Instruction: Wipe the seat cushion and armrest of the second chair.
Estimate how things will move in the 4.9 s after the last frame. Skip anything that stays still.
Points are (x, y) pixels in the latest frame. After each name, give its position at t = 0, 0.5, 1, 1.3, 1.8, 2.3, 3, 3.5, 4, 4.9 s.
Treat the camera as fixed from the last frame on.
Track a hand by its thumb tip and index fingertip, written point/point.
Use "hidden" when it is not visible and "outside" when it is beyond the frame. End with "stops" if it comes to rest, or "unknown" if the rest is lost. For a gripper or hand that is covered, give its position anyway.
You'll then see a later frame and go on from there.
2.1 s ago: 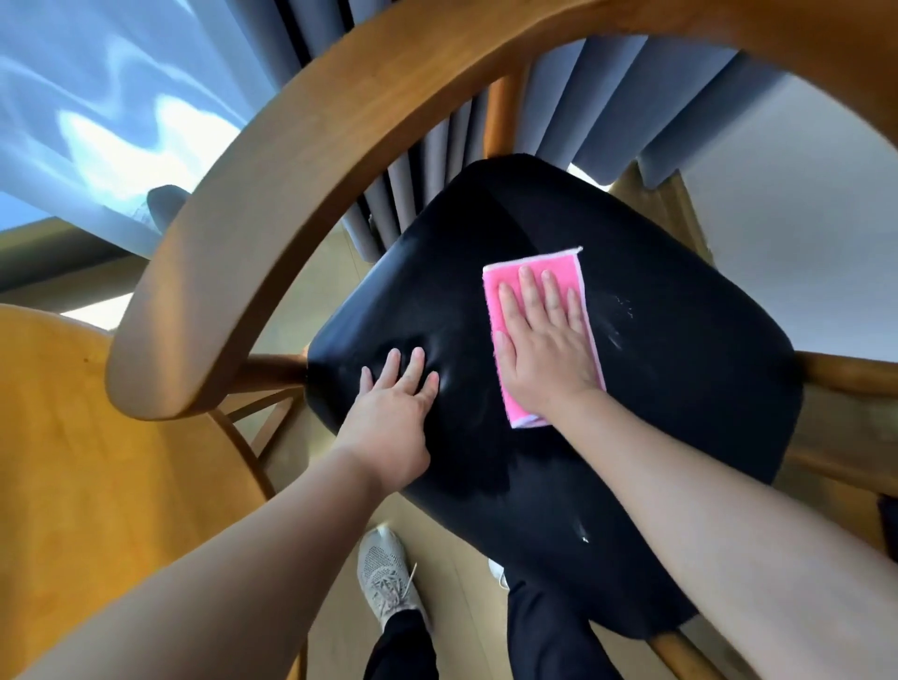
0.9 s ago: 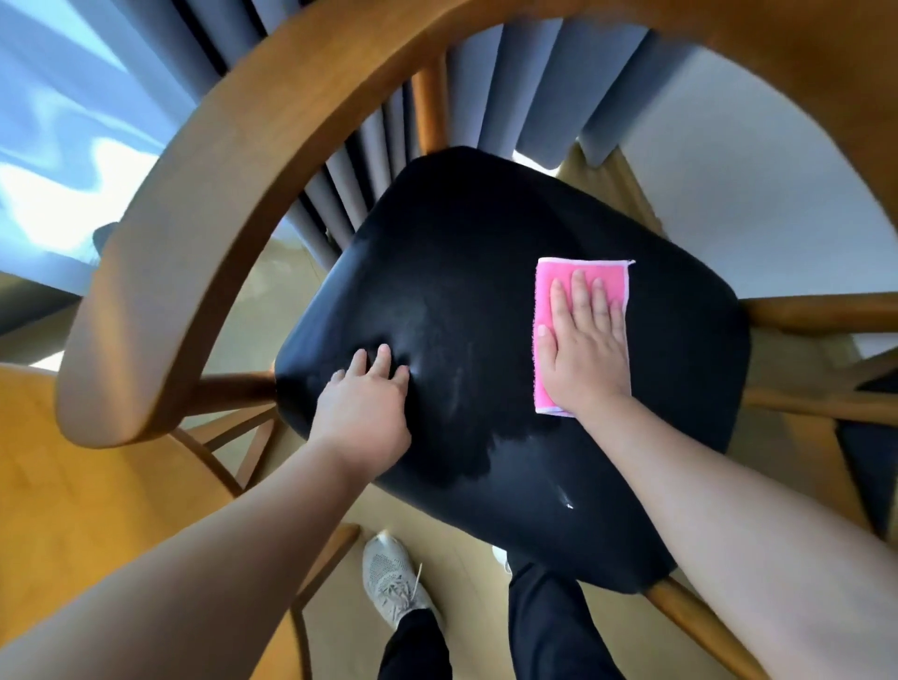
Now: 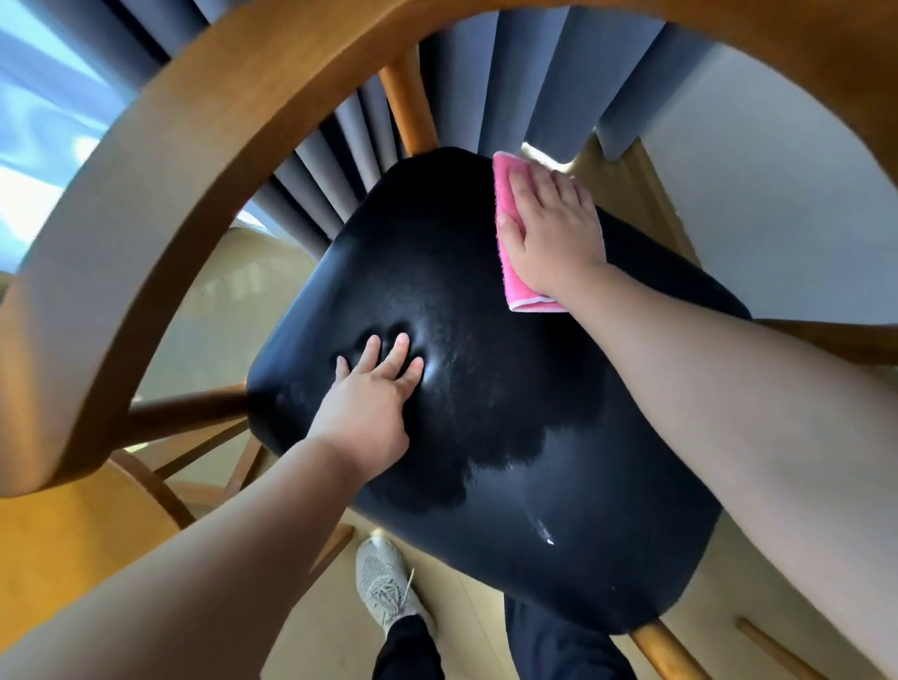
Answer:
pink cleaning cloth: (547, 234) (616, 327) (530, 446) (470, 494) (541, 553) (557, 541) (662, 311) (700, 379) (638, 565) (683, 464)
left hand: (386, 414)/(421, 347) (375, 419)/(422, 349) (368, 420)/(422, 350) (364, 424)/(421, 353) (374, 461)/(415, 399) (447, 470)/(483, 427) (432, 467)/(481, 420) (427, 475)/(481, 423) (425, 478)/(480, 425) (425, 484)/(477, 428)
right hand: (507, 214)/(520, 172) (578, 307)/(606, 261) (494, 421)/(532, 379) (428, 478)/(464, 430) (510, 542)/(541, 499) (524, 510)/(565, 474) (643, 266)/(666, 238) (690, 341)/(729, 313) (630, 534)/(677, 516) (722, 435)/(763, 439)

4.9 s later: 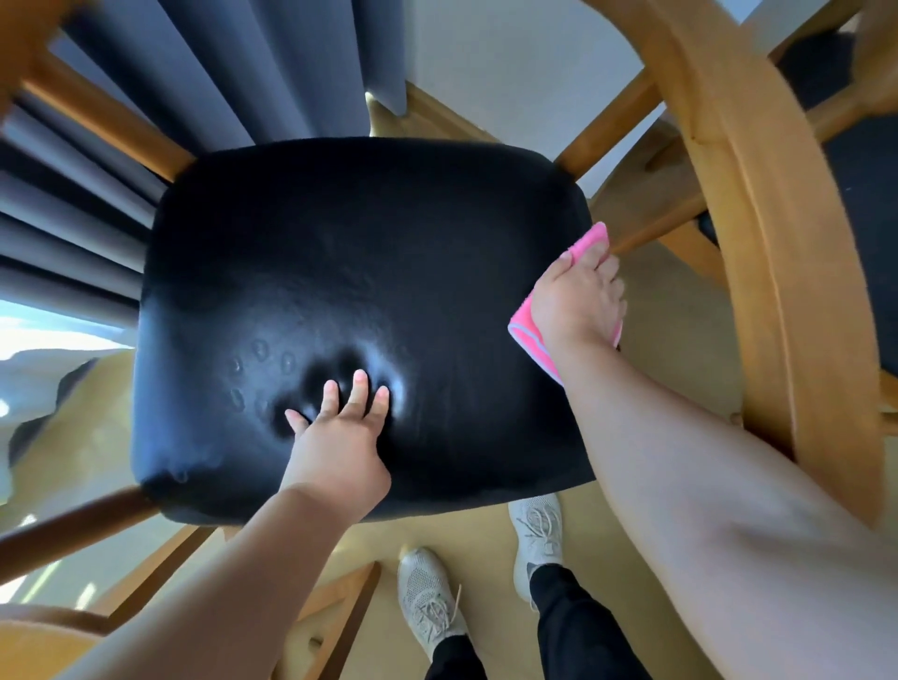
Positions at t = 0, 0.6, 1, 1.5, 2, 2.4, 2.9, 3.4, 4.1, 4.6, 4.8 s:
pink cleaning cloth: (567, 303) (514, 196) (463, 198) (274, 387) (245, 591) hidden hidden hidden outside outside outside
left hand: (357, 453)/(380, 379) (358, 454)/(381, 377) (354, 458)/(377, 375) (213, 619)/(235, 534) outside unknown
right hand: (574, 257)/(610, 243) (490, 141)/(488, 134) (422, 158)/(419, 134) (224, 408)/(188, 369) (225, 596)/(177, 601) unknown

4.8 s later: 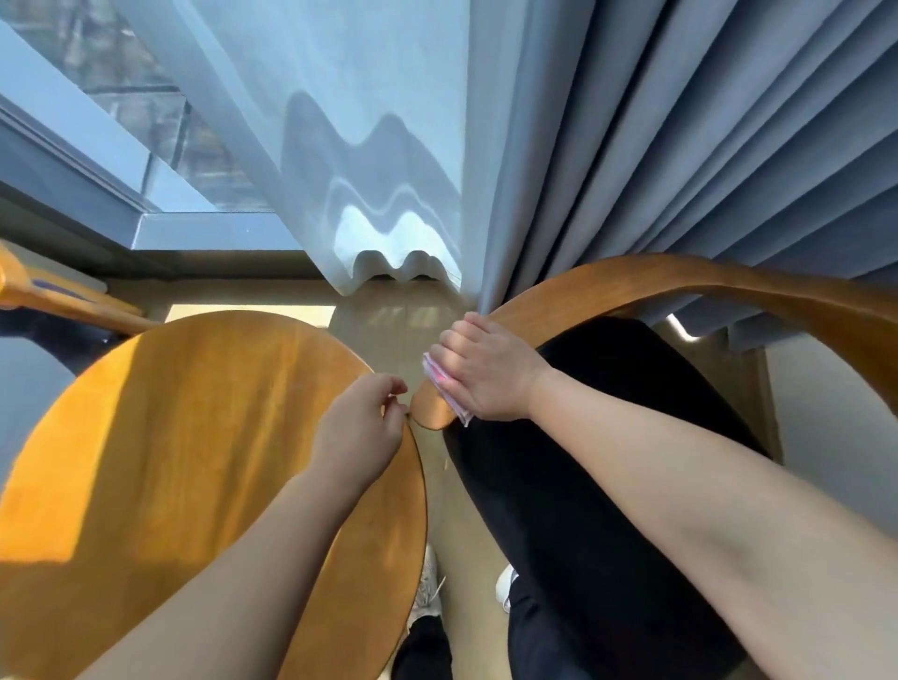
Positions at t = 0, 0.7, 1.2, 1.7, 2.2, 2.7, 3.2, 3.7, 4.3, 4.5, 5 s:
pink cleaning cloth: (457, 377) (571, 299) (616, 286) (726, 281) (727, 285) (848, 301) outside outside outside outside outside
left hand: (395, 396)/(404, 380) (514, 330)/(517, 320) (544, 341)/(548, 314) (546, 335)/(548, 313) (648, 323)/(668, 268) (631, 330)/(666, 264) (629, 332)/(665, 267) (846, 364)/outside (862, 380)/outside (861, 382)/outside (855, 488)/outside
right hand: (436, 376)/(444, 355) (559, 291)/(556, 273) (599, 299)/(595, 249) (706, 303)/(723, 251) (713, 300)/(726, 251) (818, 321)/(853, 273) outside outside outside outside outside

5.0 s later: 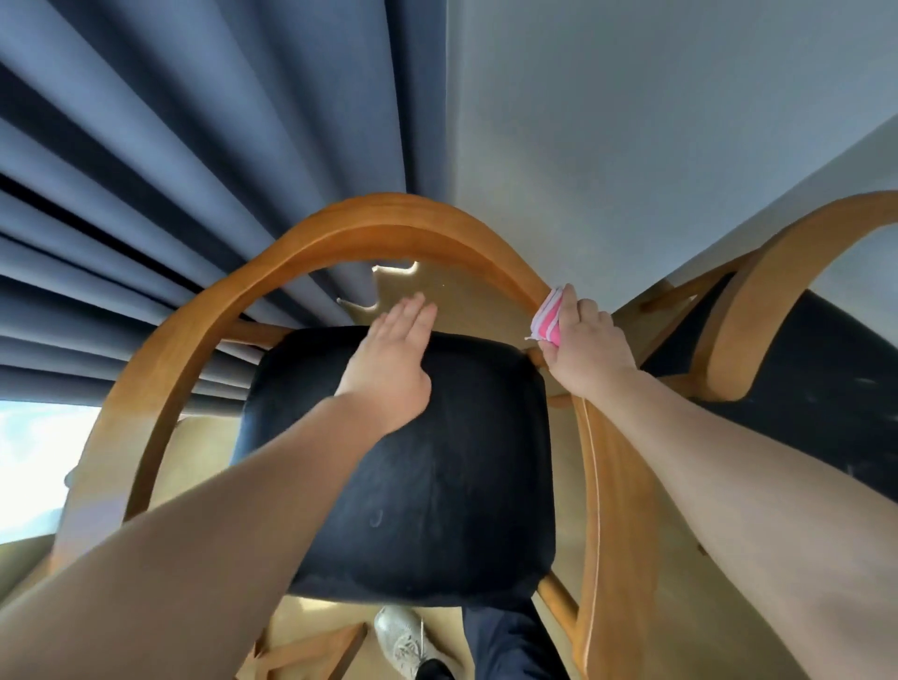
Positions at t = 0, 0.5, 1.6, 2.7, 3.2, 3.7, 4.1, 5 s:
pink cleaning cloth: (556, 321) (592, 375) (614, 490) outside outside (416, 559) (353, 326) (493, 304)
left hand: (412, 358)/(425, 289) (402, 536)/(426, 475) (434, 578)/(431, 523) outside outside (364, 654)/(354, 605) (383, 479)/(357, 437) (407, 467)/(387, 436)
right hand: (542, 339)/(570, 280) (567, 391)/(613, 339) (595, 502)/(632, 457) outside outside (452, 570)/(404, 549) (380, 316)/(350, 319) (503, 321)/(469, 308)

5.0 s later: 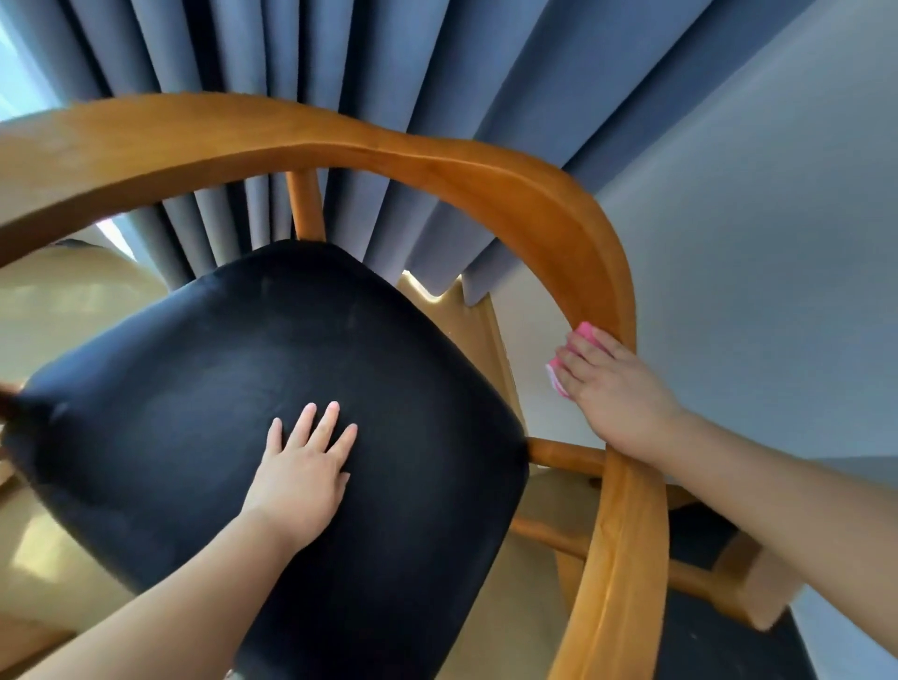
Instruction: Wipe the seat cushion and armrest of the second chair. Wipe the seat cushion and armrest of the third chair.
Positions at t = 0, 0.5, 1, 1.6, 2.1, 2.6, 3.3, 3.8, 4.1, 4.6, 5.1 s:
pink cleaning cloth: (577, 359) (553, 291) (497, 210) (631, 459) hidden hidden outside outside outside (714, 659) (720, 662)
left hand: (349, 462)/(351, 413) (346, 462)/(350, 414) (345, 460)/(351, 412) (422, 451)/(431, 402) unknown
right hand: (576, 382)/(546, 346) (567, 316)/(527, 281) (523, 235)/(470, 199) (633, 482)/(630, 404) unknown

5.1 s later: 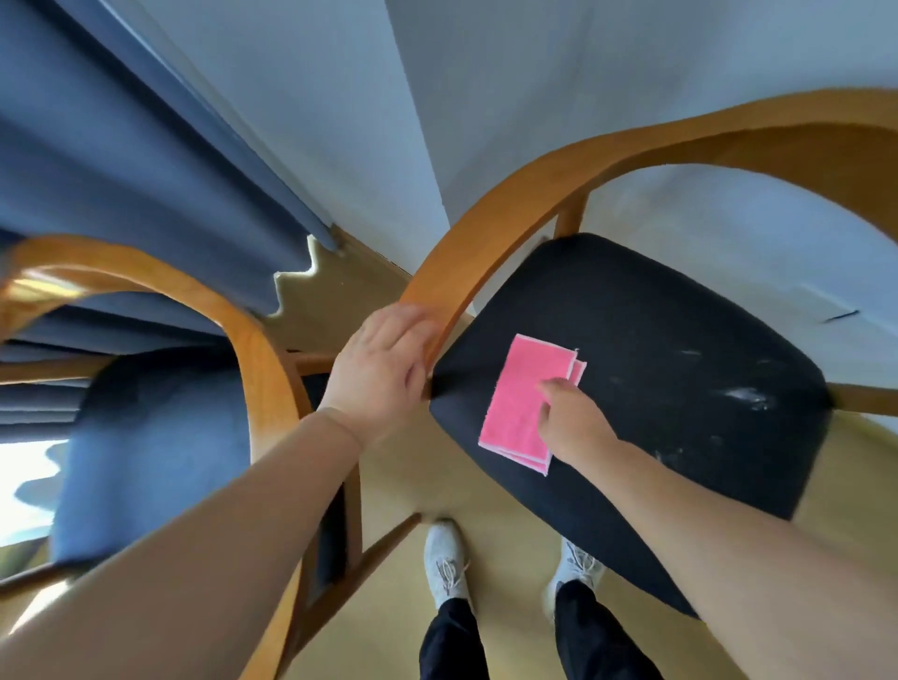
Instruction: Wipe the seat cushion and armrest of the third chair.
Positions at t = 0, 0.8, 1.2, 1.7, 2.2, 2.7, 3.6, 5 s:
pink cleaning cloth: (530, 402) (484, 381) (488, 402) (495, 385) (518, 363) (538, 435) (543, 295) (574, 286)
left hand: (418, 347)/(431, 323) (423, 340)/(445, 306) (428, 337)/(446, 306) (426, 339)/(445, 304) (422, 341)/(447, 305) (444, 330)/(457, 292) (477, 277)/(497, 240) (481, 281)/(501, 243)
right hand: (549, 408)/(542, 384) (438, 379)/(442, 344) (448, 416)/(447, 376) (449, 380)/(455, 342) (483, 359)/(497, 323) (505, 425)/(517, 404) (506, 278)/(519, 258) (547, 265)/(563, 240)

